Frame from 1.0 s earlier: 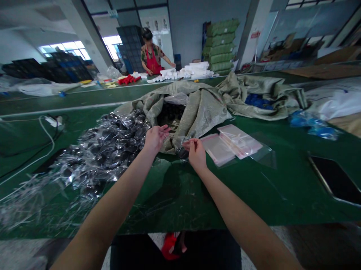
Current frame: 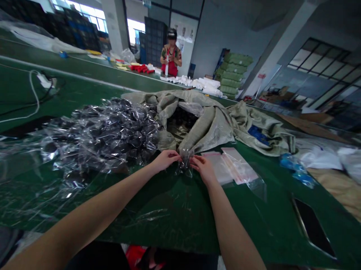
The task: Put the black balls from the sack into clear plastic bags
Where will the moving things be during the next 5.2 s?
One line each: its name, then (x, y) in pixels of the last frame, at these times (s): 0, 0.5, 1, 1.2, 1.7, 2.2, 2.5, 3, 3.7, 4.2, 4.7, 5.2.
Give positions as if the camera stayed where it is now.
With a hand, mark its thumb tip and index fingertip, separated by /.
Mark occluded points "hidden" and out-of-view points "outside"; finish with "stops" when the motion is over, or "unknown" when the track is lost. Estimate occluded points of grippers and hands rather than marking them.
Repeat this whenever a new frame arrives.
black ball in clear plastic bag: (185, 163) (185, 162) (185, 164) (184, 162) (186, 164) (187, 163) (187, 164) (187, 161) (167, 132) hidden hidden hidden
left hand: (182, 157)/(181, 160) (178, 157)/(178, 157) (177, 157)/(178, 157) (176, 151)/(175, 155) (182, 163)/(179, 168) (182, 164)/(180, 169) (181, 165)/(179, 169) (183, 164)/(181, 164) (166, 132)/(166, 131) (178, 114)/(176, 113) (191, 120)/(187, 120) (185, 170)/(188, 162)
right hand: (193, 157)/(193, 157) (193, 158)/(194, 157) (195, 160)/(195, 162) (195, 160)/(195, 161) (195, 161)/(194, 159) (197, 155)/(196, 163) (193, 162)/(194, 165) (191, 161)/(193, 163) (192, 160)/(191, 156) (206, 161)/(208, 160) (211, 167)/(210, 166) (211, 163)/(211, 166)

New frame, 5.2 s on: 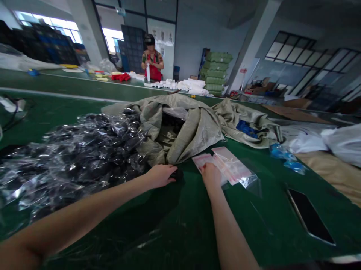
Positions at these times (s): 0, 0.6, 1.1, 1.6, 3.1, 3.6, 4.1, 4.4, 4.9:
black ball: (177, 175) (169, 171) (169, 171) hidden hidden hidden (173, 168) (175, 146) (172, 143)
clear plastic bag: (208, 167) (186, 169) (182, 169) (186, 167) (170, 152) (165, 141) (161, 139) (163, 144) (164, 144)
left hand: (176, 181)/(178, 170) (177, 155)/(180, 156) (176, 156)/(177, 157) (185, 166)/(185, 162) (166, 145)/(164, 154) (155, 141)/(153, 152) (157, 138)/(157, 139) (160, 141)/(160, 141) (164, 140)/(162, 144)
right hand: (202, 167)/(204, 169) (193, 161)/(192, 161) (189, 162)/(189, 164) (191, 161)/(186, 161) (174, 144)/(180, 155) (174, 147)/(182, 158) (176, 173)/(175, 168) (171, 153)/(173, 144) (170, 147)/(174, 140)

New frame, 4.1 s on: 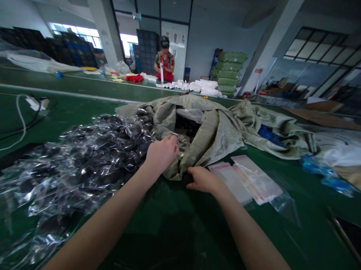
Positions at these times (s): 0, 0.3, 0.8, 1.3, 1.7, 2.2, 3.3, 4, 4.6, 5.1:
black ball: (188, 178) (195, 157) (190, 151) (191, 153) (193, 152) (194, 149) (196, 150) (201, 177) (193, 176) (190, 172)
clear plastic bag: (178, 146) (179, 151) (180, 152) (178, 146) (184, 150) (190, 153) (195, 149) (199, 177) (194, 176) (192, 171)
left hand: (174, 145)/(173, 145) (177, 149)/(176, 148) (181, 147)/(178, 152) (187, 150)/(184, 152) (188, 153)/(186, 156) (188, 151)/(187, 155) (190, 145)/(191, 150) (197, 171)/(192, 170) (196, 159)/(192, 168) (193, 159)/(191, 166)
right hand: (192, 186)/(191, 180) (192, 166)/(193, 155) (188, 156)/(192, 148) (189, 157)/(192, 150) (190, 157)/(193, 147) (199, 148)/(197, 148) (195, 139)/(196, 144) (199, 166)/(203, 169) (208, 173)/(208, 171) (202, 167)/(200, 164)

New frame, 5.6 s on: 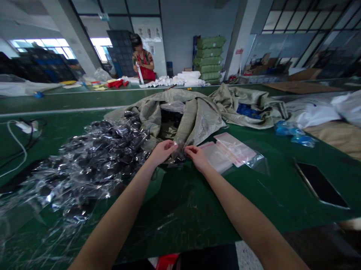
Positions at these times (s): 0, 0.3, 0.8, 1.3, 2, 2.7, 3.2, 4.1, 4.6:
black ball: (180, 154) (182, 156) (184, 156) (187, 154) (181, 154) (181, 153) (183, 153) (184, 160) (185, 161)
clear plastic bag: (179, 153) (181, 156) (183, 156) (186, 155) (181, 154) (181, 152) (183, 152) (184, 162) (185, 162)
left hand: (178, 147)/(178, 146) (172, 148)/(177, 144) (179, 150)/(177, 151) (176, 157)/(179, 143) (178, 147)/(177, 149) (179, 148)/(178, 150) (176, 146)/(175, 148) (182, 148)/(181, 148) (187, 150)/(185, 151)
right hand: (185, 150)/(185, 149) (187, 148)/(188, 148) (189, 147)/(189, 148) (194, 145)/(194, 146) (194, 146)/(195, 146) (190, 151)/(190, 149) (193, 147)/(194, 148) (189, 150)/(187, 149) (189, 150)/(186, 149)

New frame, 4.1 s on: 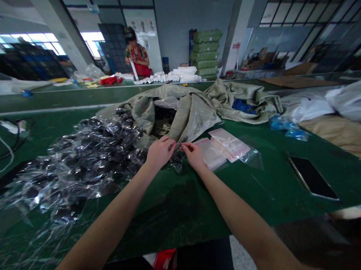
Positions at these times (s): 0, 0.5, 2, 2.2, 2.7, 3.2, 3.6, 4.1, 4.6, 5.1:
black ball: (178, 157) (179, 158) (190, 153) (188, 153) (178, 147) (180, 144) (178, 147) (178, 152) (178, 154) (179, 156)
clear plastic bag: (178, 158) (179, 159) (189, 154) (187, 155) (179, 148) (179, 144) (178, 147) (178, 150) (178, 155) (179, 157)
left hand: (175, 144)/(175, 144) (180, 146)/(179, 147) (152, 140)/(149, 141) (180, 159)/(179, 159) (172, 142)/(174, 143) (171, 141)/(171, 143) (171, 144)/(172, 146) (172, 146)/(171, 148) (171, 150)/(171, 151) (171, 152)/(171, 152)
right hand: (183, 146)/(181, 146) (182, 146)/(180, 146) (195, 138)/(194, 139) (195, 138)/(194, 139) (197, 136)/(191, 133) (189, 140)/(189, 141) (185, 143)/(184, 144) (185, 144)/(187, 146) (185, 149)/(186, 146) (187, 150)/(185, 148)

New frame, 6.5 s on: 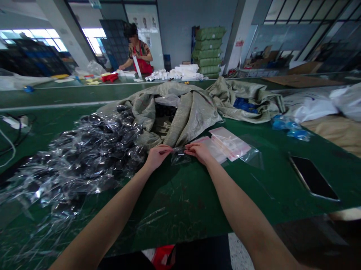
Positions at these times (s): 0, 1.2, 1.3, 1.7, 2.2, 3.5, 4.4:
black ball: (180, 155) (178, 154) (178, 155) (180, 154) (179, 155) (166, 156) hidden
clear plastic bag: (180, 156) (178, 155) (178, 155) (180, 155) (179, 155) (166, 156) hidden
left hand: (171, 151)/(173, 152) (169, 146)/(168, 151) (172, 147)/(170, 156) (175, 154)/(174, 158) (175, 154)/(174, 158) (161, 155)/(159, 157) (108, 126)/(105, 126)
right hand: (188, 148)/(187, 146) (185, 150)/(184, 146) (185, 150)/(184, 146) (185, 150)/(184, 146) (184, 149)/(183, 146) (173, 155)/(175, 153) (186, 147)/(183, 146)

